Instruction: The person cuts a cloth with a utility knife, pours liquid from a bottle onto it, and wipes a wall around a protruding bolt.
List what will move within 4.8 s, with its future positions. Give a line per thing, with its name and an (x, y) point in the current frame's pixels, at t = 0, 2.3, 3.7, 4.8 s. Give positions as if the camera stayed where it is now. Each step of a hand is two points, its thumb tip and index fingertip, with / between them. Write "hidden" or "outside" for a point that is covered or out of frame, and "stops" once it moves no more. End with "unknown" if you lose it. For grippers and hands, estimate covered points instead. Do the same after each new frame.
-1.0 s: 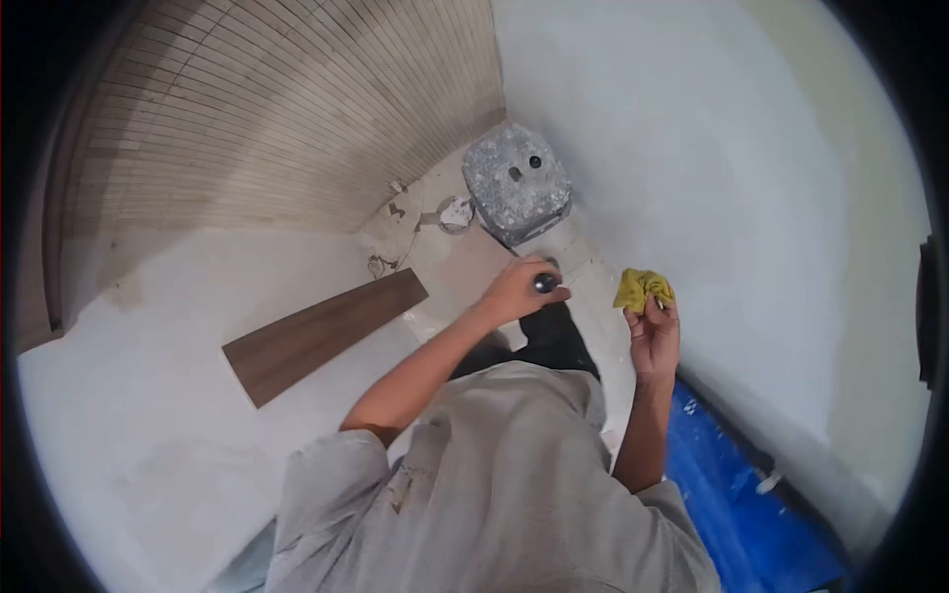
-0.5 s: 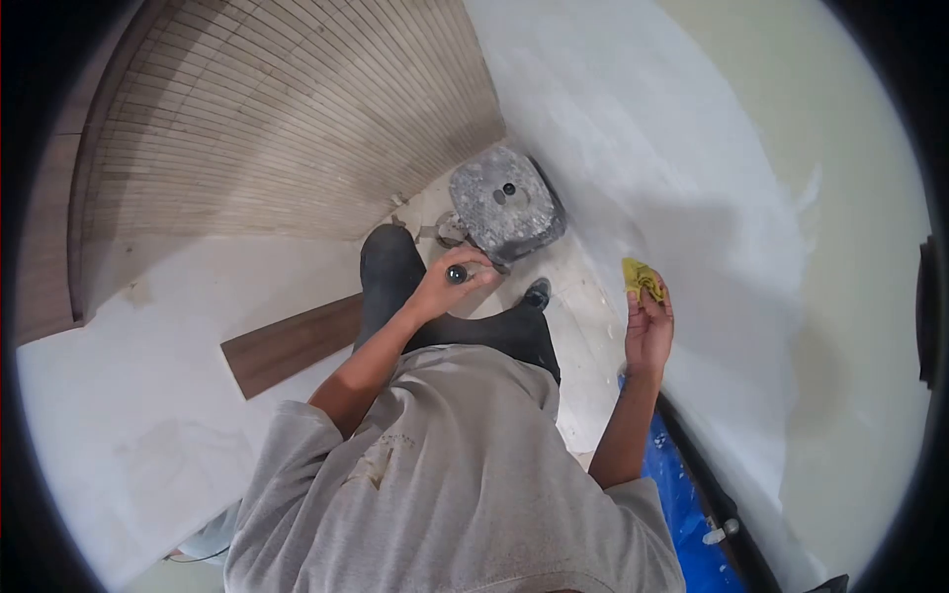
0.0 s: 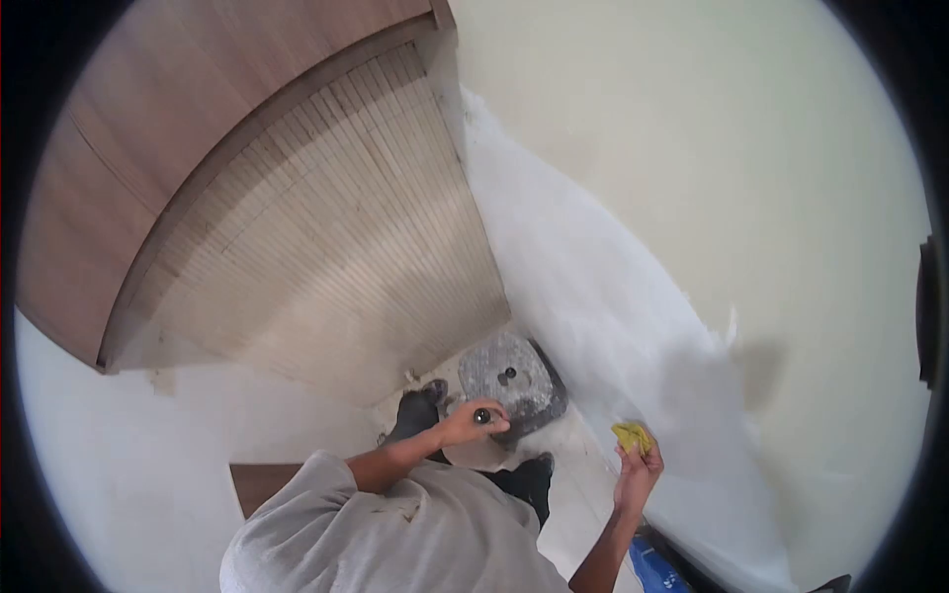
yellow cloth: (632, 437) (467, 114) (454, 112) hidden
left hand: (504, 427)/(503, 420) (413, 394)/(417, 389) (420, 395)/(423, 391) (425, 395)/(426, 390)
right hand: (631, 440)/(635, 426) (480, 141)/(466, 129) (461, 117)/(450, 114) (452, 96)/(446, 102)

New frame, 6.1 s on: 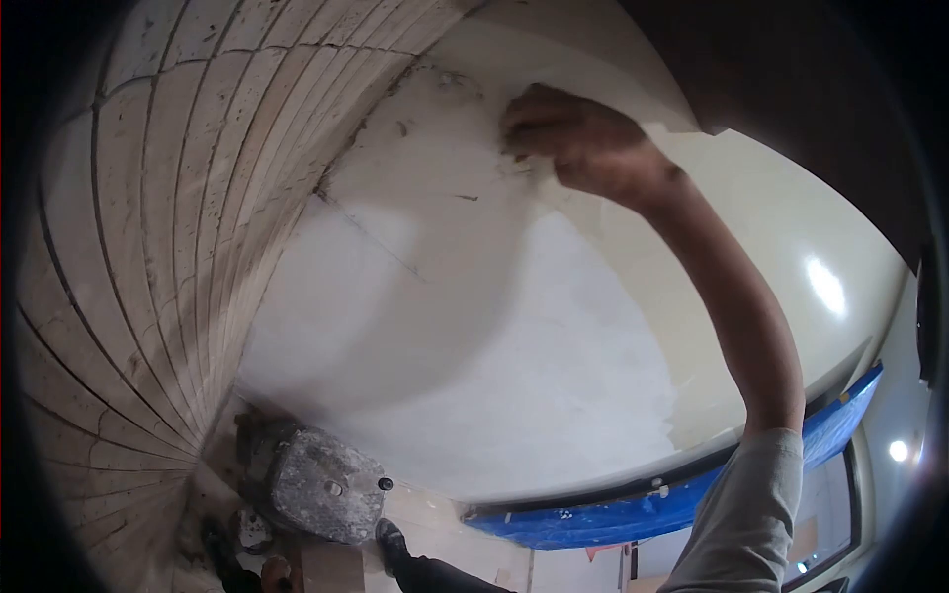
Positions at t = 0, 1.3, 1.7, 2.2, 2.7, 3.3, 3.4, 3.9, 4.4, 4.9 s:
yellow cloth: (513, 148) (521, 176) (509, 176) (500, 156) (490, 172) (493, 194) (491, 206) (501, 169) (534, 186) (531, 186)
right hand: (552, 144)/(539, 146) (516, 202)/(523, 165) (510, 213)/(522, 164) (489, 200)/(525, 143) (495, 206)/(522, 148) (499, 230)/(500, 172) (501, 237)/(498, 184) (500, 208)/(497, 158) (530, 208)/(521, 168) (547, 213)/(533, 177)

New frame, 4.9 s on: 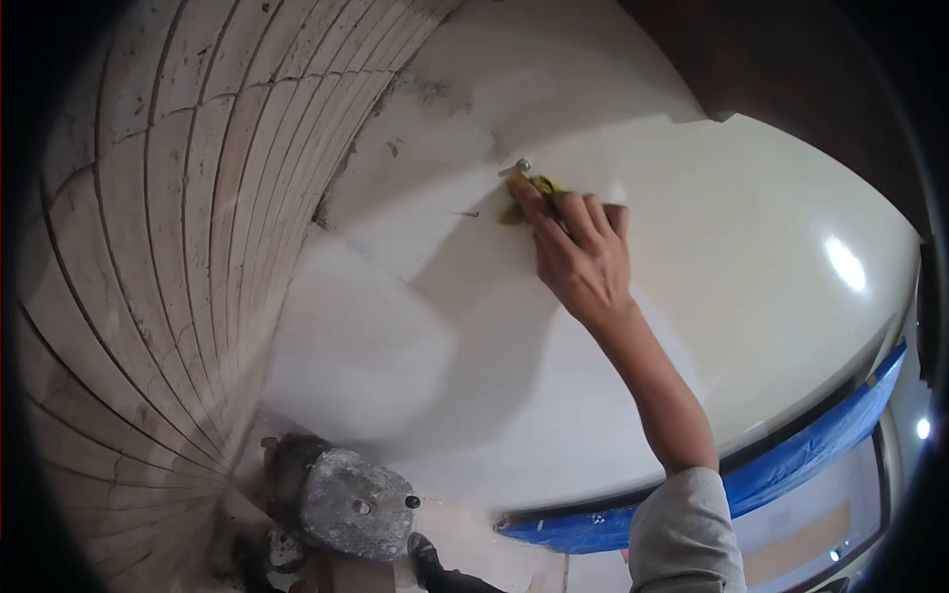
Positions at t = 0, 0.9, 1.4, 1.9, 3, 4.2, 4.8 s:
yellow cloth: (532, 196) (548, 167) (554, 179) (554, 182) hidden (552, 120) (449, 96)
right hand: (552, 223)/(533, 186) (529, 148)/(531, 139) (537, 157)/(542, 146) (550, 161)/(541, 152) (523, 155)/(519, 154) (576, 159)/(549, 132) (467, 140)/(445, 110)

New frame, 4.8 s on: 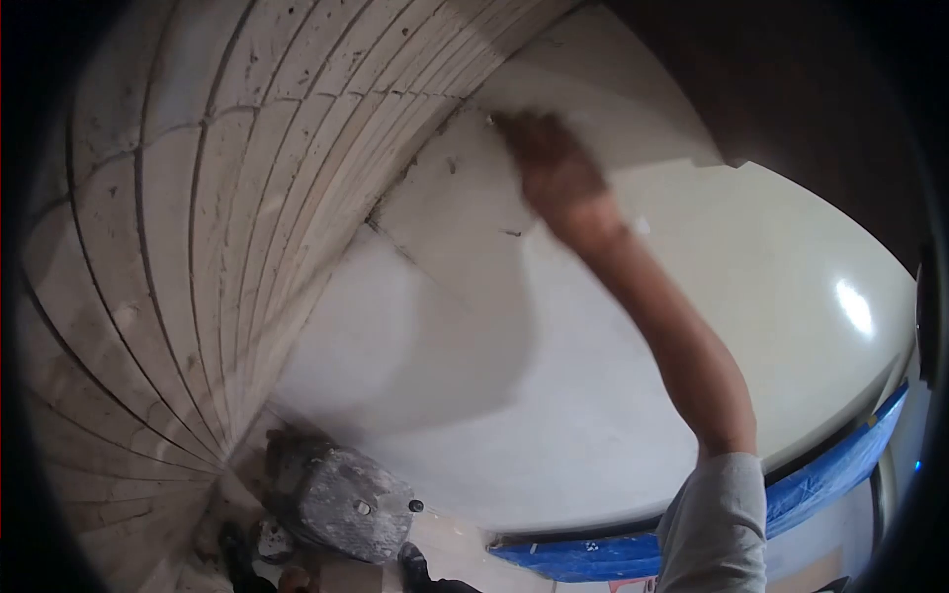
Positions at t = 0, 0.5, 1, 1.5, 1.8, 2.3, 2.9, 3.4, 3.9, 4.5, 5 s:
yellow cloth: (507, 126) (503, 123) (517, 126) (503, 124) (493, 135) (505, 120) (486, 145) (483, 127) (505, 136) (474, 125) (484, 133)
right hand: (519, 167)/(502, 138) (527, 165)/(518, 148) (535, 150)/(524, 134) (529, 140)/(512, 120) (520, 154)/(499, 134) (522, 144)/(503, 132) (529, 172)/(501, 142) (515, 167)/(489, 138) (550, 175)/(511, 140) (518, 163)/(482, 127) (523, 176)/(494, 133)

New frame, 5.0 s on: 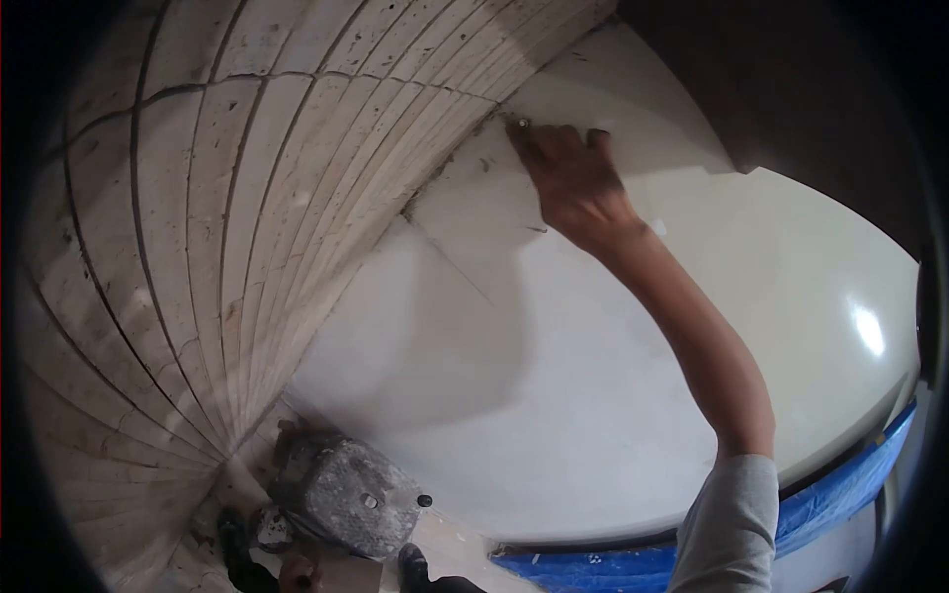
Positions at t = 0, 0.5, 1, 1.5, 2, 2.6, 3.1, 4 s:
yellow cloth: (517, 133) (533, 143) (528, 139) (574, 105) (515, 112) (519, 146) (511, 126) (507, 130)
right hand: (552, 175)/(527, 135) (565, 175)/(534, 137) (563, 165)/(523, 139) (598, 120)/(565, 104) (553, 116)/(516, 110) (513, 204)/(517, 146) (503, 192)/(516, 120) (470, 188)/(517, 123)

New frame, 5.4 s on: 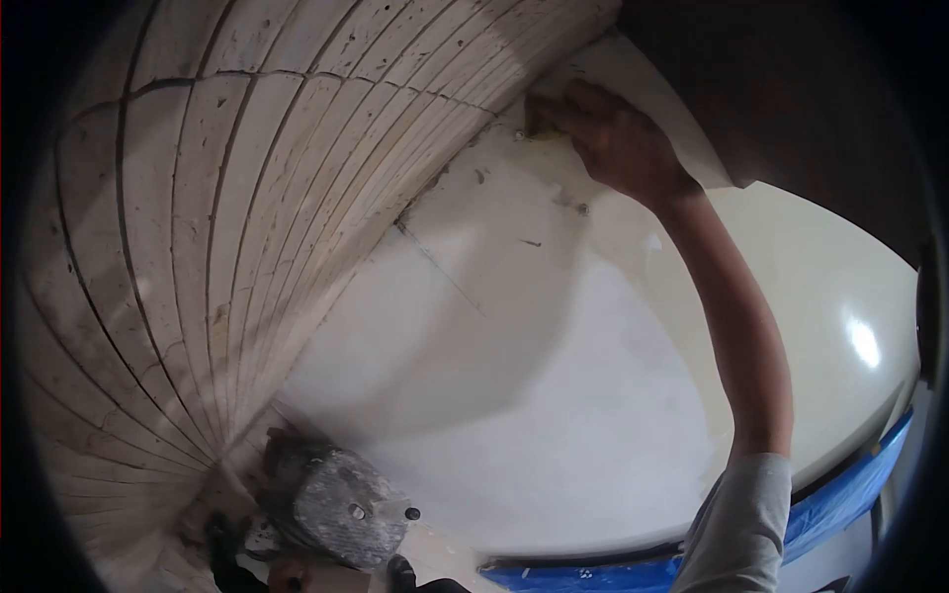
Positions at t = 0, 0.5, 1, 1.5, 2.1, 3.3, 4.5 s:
yellow cloth: (543, 126) (521, 126) (518, 132) (561, 109) (524, 130) (545, 159) (443, 520)
left hand: (311, 577)/(305, 571) (311, 576)/(305, 571) (314, 579)/(306, 574) (312, 579)/(308, 575) (311, 577)/(305, 571) (316, 580)/(306, 574) (324, 591)/(316, 581)
right hand: (584, 128)/(553, 108) (542, 127)/(514, 124) (550, 126)/(516, 125) (592, 135)/(561, 117) (537, 133)/(514, 131) (579, 176)/(542, 151) (465, 525)/(450, 512)

